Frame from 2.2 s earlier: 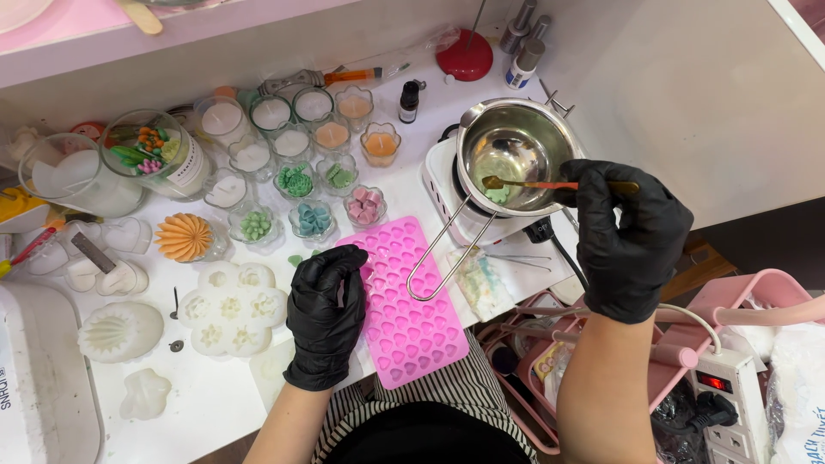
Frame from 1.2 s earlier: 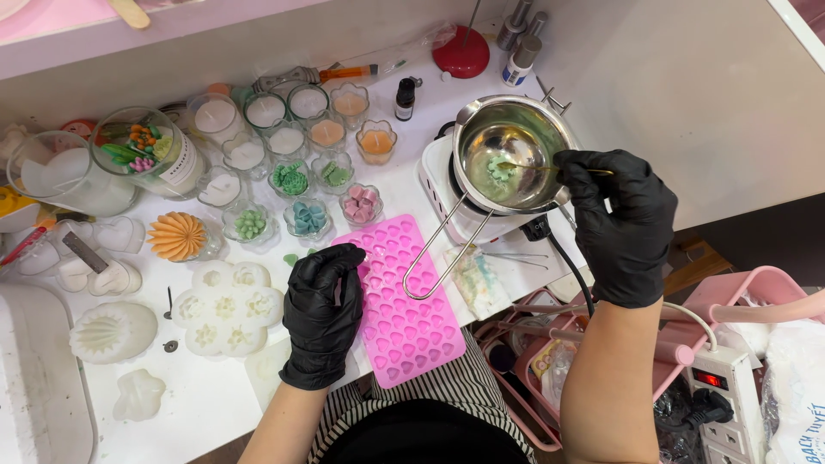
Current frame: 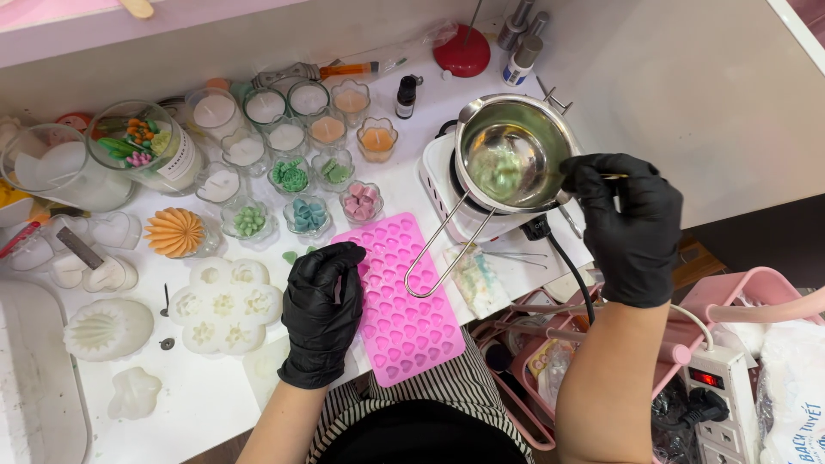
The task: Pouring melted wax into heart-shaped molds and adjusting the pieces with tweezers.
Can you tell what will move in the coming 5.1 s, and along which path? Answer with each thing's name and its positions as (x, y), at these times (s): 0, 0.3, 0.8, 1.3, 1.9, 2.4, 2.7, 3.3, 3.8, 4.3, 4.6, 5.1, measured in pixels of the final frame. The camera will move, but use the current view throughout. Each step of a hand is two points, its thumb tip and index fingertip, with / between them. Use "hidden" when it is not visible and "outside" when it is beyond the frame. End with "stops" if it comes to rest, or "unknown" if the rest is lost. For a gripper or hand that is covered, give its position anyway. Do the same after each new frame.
steel melting pot with wire handle: (516, 153) (516, 153) (516, 153) (516, 153) (516, 153) (516, 153) (516, 153) (516, 153) (523, 156) (536, 163) (535, 165) (527, 162)
long gold spoon: (554, 174) (565, 173) (540, 177) (530, 166) (586, 171) (584, 157) (566, 161) (573, 168) (585, 190) (579, 201) (597, 188) (601, 201)
left hand: (349, 268)/(354, 254) (349, 266)/(353, 252) (348, 266)/(353, 253) (349, 267)/(354, 253) (349, 269)/(356, 253) (349, 268)/(356, 254) (349, 269)/(355, 253) (366, 265)/(370, 248) (487, 249)/(477, 223) (500, 263)/(486, 221) (495, 262)/(482, 220) (482, 265)/(472, 226)
right hand: (576, 175)/(575, 167) (586, 169)/(579, 164) (559, 172)/(559, 167) (549, 172)/(553, 164) (619, 154)/(618, 150) (628, 140)/(616, 145) (607, 138)/(595, 143) (628, 142)/(609, 149) (639, 174)/(626, 177) (636, 193)/(613, 197) (661, 194)/(642, 193) (641, 202)/(639, 203)

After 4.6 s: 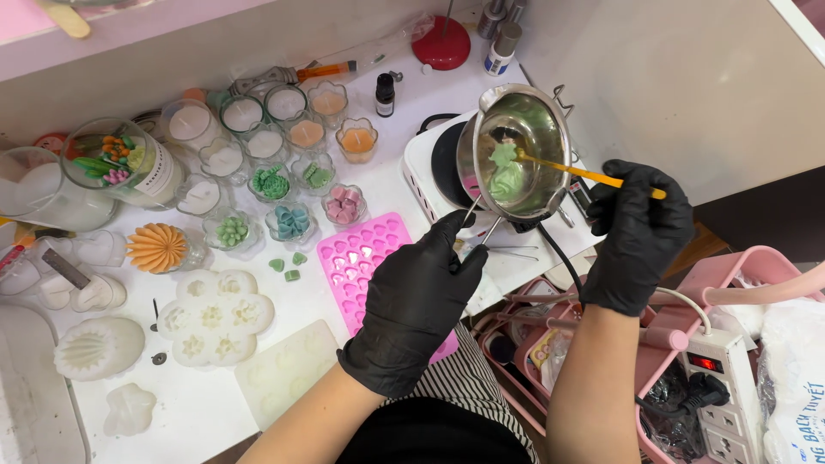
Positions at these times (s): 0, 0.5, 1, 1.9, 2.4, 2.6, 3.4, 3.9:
steel melting pot with wire handle: (517, 153) (509, 151) (498, 148) stops
long gold spoon: (583, 174) (586, 186) (543, 179) (526, 181) (547, 179) (556, 162) (538, 177) (537, 166)
left hand: (482, 255)/(467, 213) (469, 259)/(457, 219) (448, 237)/(443, 208) (388, 257)/(388, 260) (392, 260)/(385, 260) (392, 261)/(385, 259) (394, 264)/(385, 264) (392, 263)/(385, 267)
right hand: (647, 176)/(628, 176) (626, 186)/(625, 187) (568, 178)/(573, 173) (552, 184)/(556, 178) (570, 180)/(579, 180) (575, 169)/(576, 167) (576, 169)/(569, 164) (572, 153)/(562, 147)

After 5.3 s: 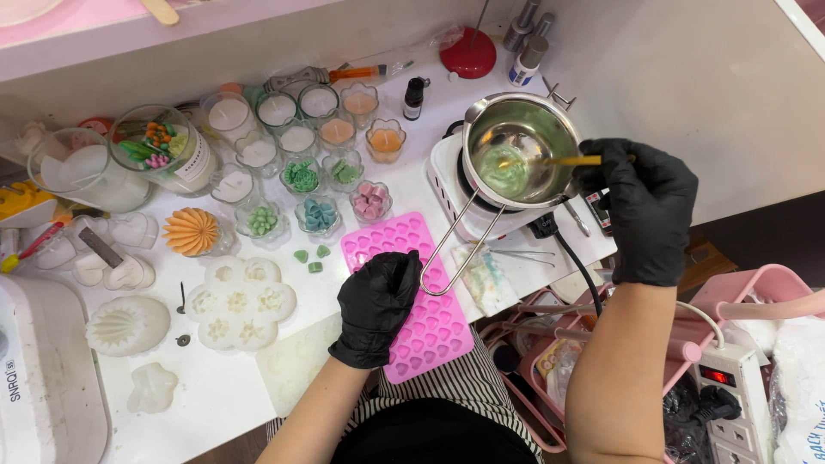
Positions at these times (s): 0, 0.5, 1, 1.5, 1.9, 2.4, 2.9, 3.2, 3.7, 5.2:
long gold spoon: (567, 161) (603, 165) (567, 162) (575, 166) (564, 167) stops
digital probe thermometer: (598, 209) (598, 209) (598, 209) (598, 209) (598, 209) (598, 209) (590, 204) (753, 218) (581, 272) (513, 185)
left hand: (415, 261)/(408, 262) (416, 261)/(408, 264) (415, 258)/(408, 264) (417, 262)/(411, 261) (416, 261)/(410, 260) (413, 263)/(408, 260) (417, 266)/(408, 256) (368, 252)/(377, 252) (494, 255)/(525, 224) (435, 174)/(463, 157)
right hand: (616, 147)/(603, 142) (645, 137)/(631, 141) (622, 146)/(610, 141) (639, 148)/(627, 146) (620, 150)/(612, 147) (742, 185)/(711, 165) (590, 221)/(605, 208) (745, 241)/(758, 233) (605, 276)/(596, 233) (556, 192)/(541, 158)

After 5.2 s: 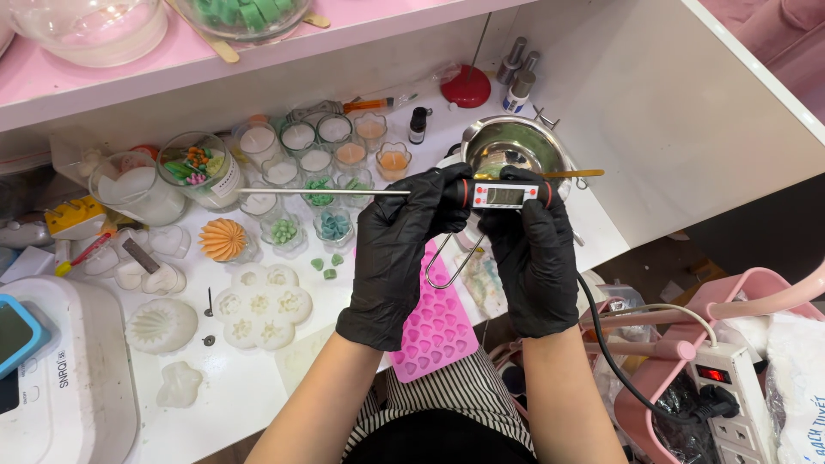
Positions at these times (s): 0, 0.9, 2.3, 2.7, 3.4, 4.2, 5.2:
steel melting pot with wire handle: (513, 151) (515, 170) (531, 174) (532, 173) (516, 163) stops
digital probe thermometer: (495, 195) (718, 185) (706, 193) (705, 193) (695, 201) (594, 413) (712, 440)
left hand: (431, 187)/(454, 174) (467, 259)/(460, 218) (472, 268)/(464, 220) (474, 266)/(467, 219) (428, 229)/(441, 217) (478, 331)/(479, 313) (483, 316)/(486, 281)
right hand: (534, 202)/(520, 174) (770, 183)/(755, 163) (749, 192)/(733, 175) (751, 192)/(735, 175) (730, 208)/(752, 214) (621, 425)/(632, 423) outside

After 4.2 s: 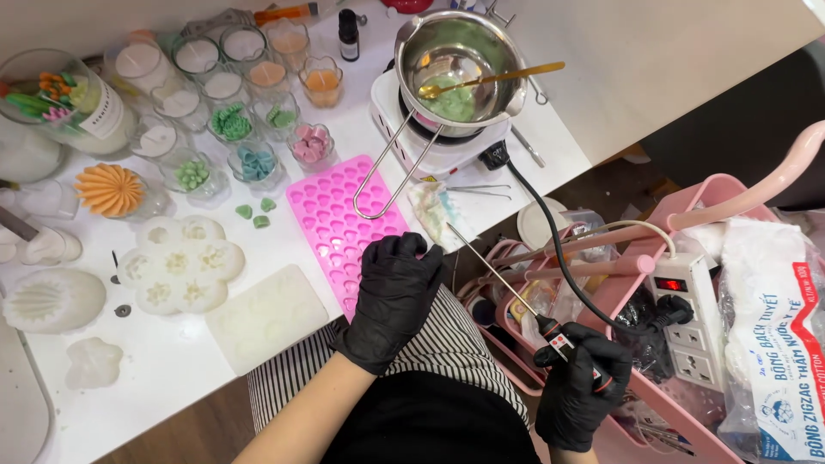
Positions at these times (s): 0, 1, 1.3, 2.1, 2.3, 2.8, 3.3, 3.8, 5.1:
steel melting pot with wire handle: (459, 72) (459, 72) (459, 72) (459, 72) (459, 72) (482, 63) (457, 92) (348, 210) (219, 209)
long gold spoon: (491, 80) (491, 80) (491, 80) (491, 80) (508, 57) (504, 41) (472, 62) (277, 304) (285, 222)
digital probe thermometer: (557, 340) (668, 351) (651, 203) (535, 119) stops
left hand: (437, 272)/(437, 253) (442, 256)/(443, 218) (453, 244)/(444, 194) (469, 254)/(446, 216) (384, 202)/(393, 194) (449, 156)/(465, 178) (432, 216)/(439, 228) (338, 346)/(348, 346) (277, 330)/(269, 325)
right hand: (583, 348)/(593, 344) (682, 398)/(693, 376) (653, 224)/(643, 185) (587, 48)/(584, 24) (561, 66)/(556, 50) (560, 49)/(545, 41) (536, 92)/(515, 71) (457, 233)/(451, 214) (370, 187)/(355, 190)

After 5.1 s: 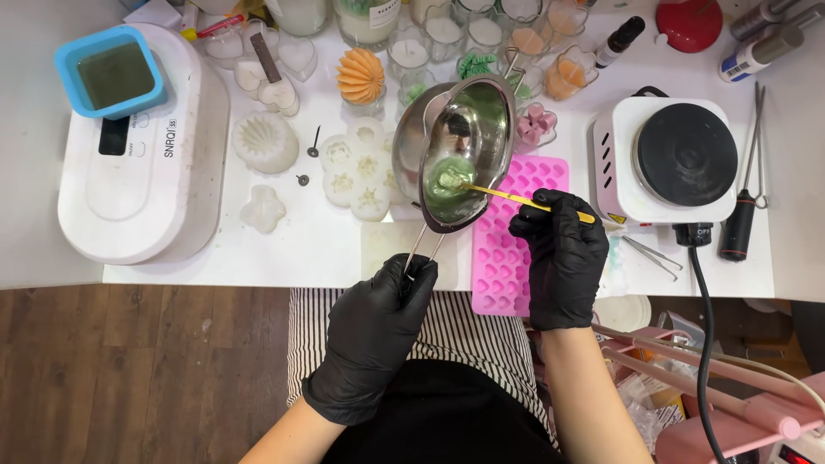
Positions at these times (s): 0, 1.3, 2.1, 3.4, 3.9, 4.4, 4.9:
steel melting pot with wire handle: (458, 152) (425, 134) (421, 136) (425, 145) (425, 143) (426, 144) (446, 154)
long gold spoon: (526, 201) (556, 191) (546, 190) (539, 184) (550, 187) (556, 184) (509, 192)
left hand: (431, 277)/(421, 267) (414, 272)/(416, 244) (410, 277)/(418, 246) (412, 264)/(406, 252) (412, 267)/(407, 251) (413, 265)/(408, 251) (425, 271)/(420, 261)
right hand: (567, 205)/(548, 198) (603, 202)/(584, 196) (583, 206)/(573, 196) (587, 193)/(570, 186) (594, 199)/(582, 189) (602, 200)/(589, 189) (548, 200)/(535, 191)

